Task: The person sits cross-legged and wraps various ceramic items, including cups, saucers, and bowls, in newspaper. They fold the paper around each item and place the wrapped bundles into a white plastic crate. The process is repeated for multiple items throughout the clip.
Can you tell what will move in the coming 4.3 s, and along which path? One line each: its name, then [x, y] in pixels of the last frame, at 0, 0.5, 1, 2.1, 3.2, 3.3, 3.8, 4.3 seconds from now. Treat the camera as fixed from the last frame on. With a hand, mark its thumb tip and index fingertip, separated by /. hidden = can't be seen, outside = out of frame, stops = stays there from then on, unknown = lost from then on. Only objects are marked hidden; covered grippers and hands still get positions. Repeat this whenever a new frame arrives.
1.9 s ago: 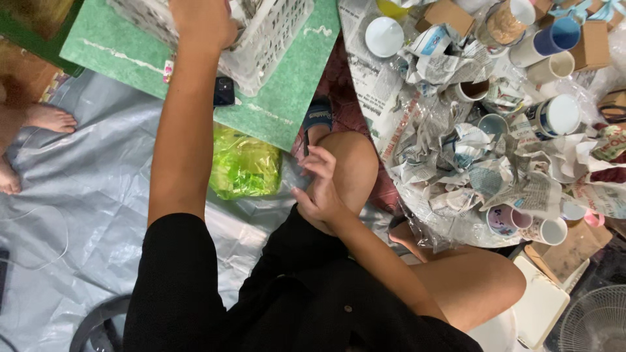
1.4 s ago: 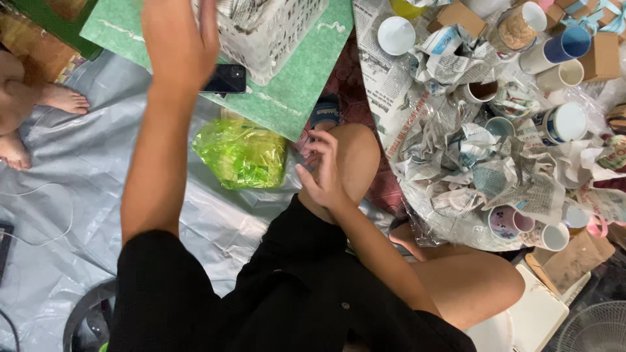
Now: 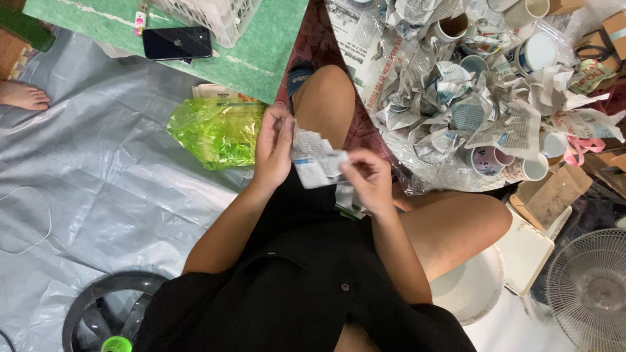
newspaper sheet with blue headline: [315, 159] [347, 145] [346, 129] [400, 148] [326, 120] [326, 120] [328, 127] [320, 124]
left hand: [290, 122]/[292, 121] [348, 176]/[351, 132] [329, 113]/[327, 96] [390, 151]/[384, 149] [290, 132]/[290, 129] [296, 130]/[297, 126] [325, 129]/[326, 126] [315, 126]/[317, 125]
right hand: [340, 167]/[341, 163] [337, 173]/[354, 172] [375, 154]/[381, 152] [400, 170]/[422, 162] [355, 133]/[349, 105] [353, 131]/[345, 105] [366, 42]/[367, 35] [364, 33]/[363, 43]

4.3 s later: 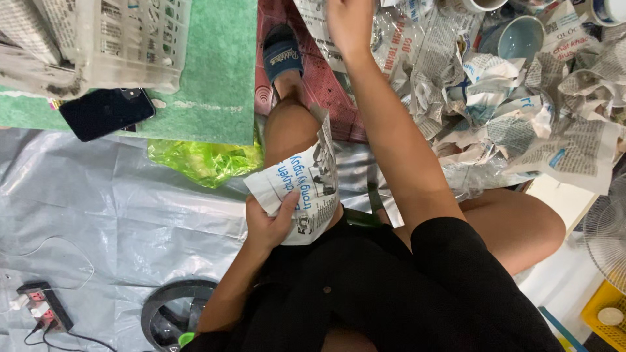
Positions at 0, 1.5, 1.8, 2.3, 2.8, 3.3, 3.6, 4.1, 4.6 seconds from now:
newspaper sheet with blue headline: [301, 186] [310, 200] [326, 222] [341, 214] [344, 210] [344, 201] [337, 178] [334, 206] [323, 199]
left hand: [295, 193]/[298, 185] [279, 219]/[274, 208] [276, 236]/[279, 226] [324, 251]/[323, 222] [335, 263]/[333, 239] [333, 234]/[328, 224] [338, 225]/[336, 225] [333, 236]/[333, 229] [326, 204]/[294, 142]
right hand: outside/[336, 1] [342, 203]/[346, 178] [336, 205]/[343, 183] [333, 213]/[340, 189] [332, 212]/[339, 190] [384, 167]/[374, 145] [371, 179]/[365, 166] [337, 262]/[337, 235] [335, 230]/[322, 223]

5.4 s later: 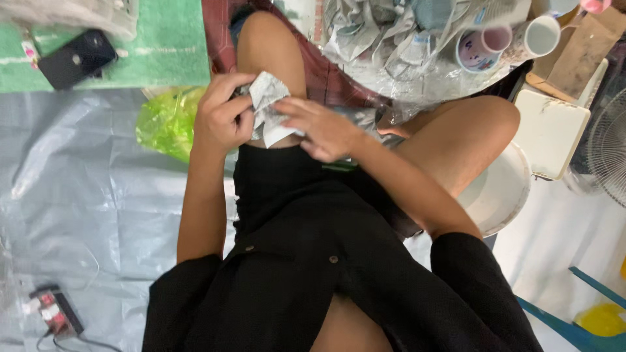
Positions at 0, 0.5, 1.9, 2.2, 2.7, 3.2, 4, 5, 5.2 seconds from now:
newspaper sheet with blue headline: [268, 108] [264, 112] [390, 1] outside outside outside outside stops
left hand: [246, 104]/[253, 96] [272, 128]/[263, 106] outside outside [368, 16]/outside [361, 23]/outside outside outside outside
right hand: [298, 144]/[278, 124] [284, 131]/[273, 121] [400, 28]/[386, 12] [396, 23]/outside [381, 27]/outside [384, 34]/outside [216, 155]/[200, 102] [204, 173]/[189, 139] [202, 178]/[186, 145]

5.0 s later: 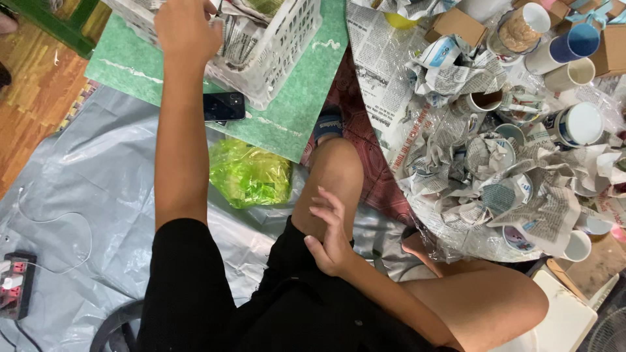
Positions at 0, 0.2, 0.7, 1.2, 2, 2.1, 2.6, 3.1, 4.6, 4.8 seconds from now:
newspaper sheet with red headline and color photos: [233, 31] [238, 33] [231, 29] [460, 234] [456, 234] [468, 239] [450, 226] [467, 222] [443, 221] [436, 222]
left hand: [221, 23]/[210, 13] [221, 30]/[208, 13] [219, 23]/[204, 15] [455, 221]/[462, 217] [439, 225]/[439, 222] [444, 231]/[443, 229] [441, 229]/[444, 229] [448, 216]/[455, 215] [437, 208]/[433, 201] [441, 227]/[440, 213]
right hand: [307, 235]/[314, 209] [304, 238]/[310, 212] [331, 226]/[343, 201] [457, 231]/[452, 223] [458, 251]/[509, 260] [442, 250]/[493, 248] [448, 233]/[461, 226] [455, 232]/[460, 234] [442, 229]/[451, 212] [446, 226]/[446, 218]

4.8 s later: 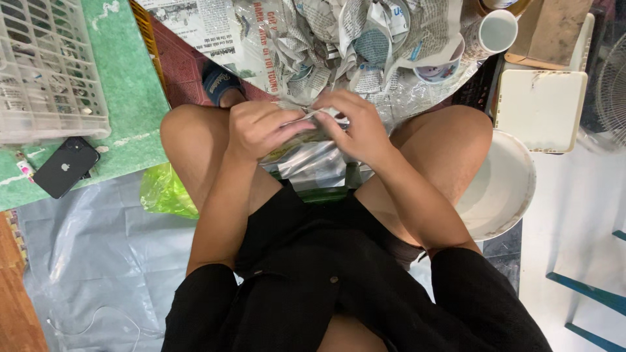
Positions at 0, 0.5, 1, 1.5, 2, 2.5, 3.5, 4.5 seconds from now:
newspaper sheet with red headline and color photos: [303, 122] [314, 107] [316, 105] [274, 70] [213, 139] [218, 171] [217, 158] [228, 153]
pink ceramic cup: [451, 51] [451, 51] [451, 51] [451, 51] [451, 51] [451, 51] hidden [488, 49]
left hand: [311, 123]/[295, 113] [306, 109]/[282, 98] [298, 109]/[286, 108] [206, 86]/[194, 69] [188, 194]/[127, 194] [291, 184]/[273, 145] [277, 170]/[261, 140] [283, 160]/[269, 134]
right hand: [320, 116]/[319, 108] [349, 91]/[356, 95] [364, 90]/[345, 84] [374, 77]/[365, 72] [293, 132]/[297, 132] [295, 128]/[297, 115] unknown

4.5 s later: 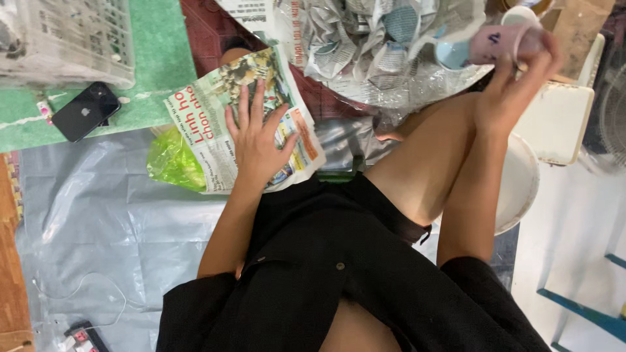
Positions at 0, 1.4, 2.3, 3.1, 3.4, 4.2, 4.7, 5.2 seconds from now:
newspaper sheet with red headline and color photos: [245, 122] [253, 156] [251, 140] [257, 136] [258, 138] [259, 138] [255, 142] [251, 160]
pink ceramic cup: [504, 45] [241, 107] [246, 100] [256, 113] hidden hidden hidden hidden
left hand: [296, 136]/[286, 109] [242, 121]/[233, 71] [258, 119]/[237, 81] [248, 109]/[239, 92] [254, 119]/[244, 89] [261, 149]/[258, 118] [261, 159]/[247, 122] [268, 177]/[263, 162]
right hand: [506, 59]/[520, 51] [263, 125]/[246, 85] [268, 116]/[274, 80] [269, 119]/[263, 92] [271, 120]/[265, 99] [277, 148]/[266, 110] [286, 156]/[268, 131] [300, 170]/[278, 140]

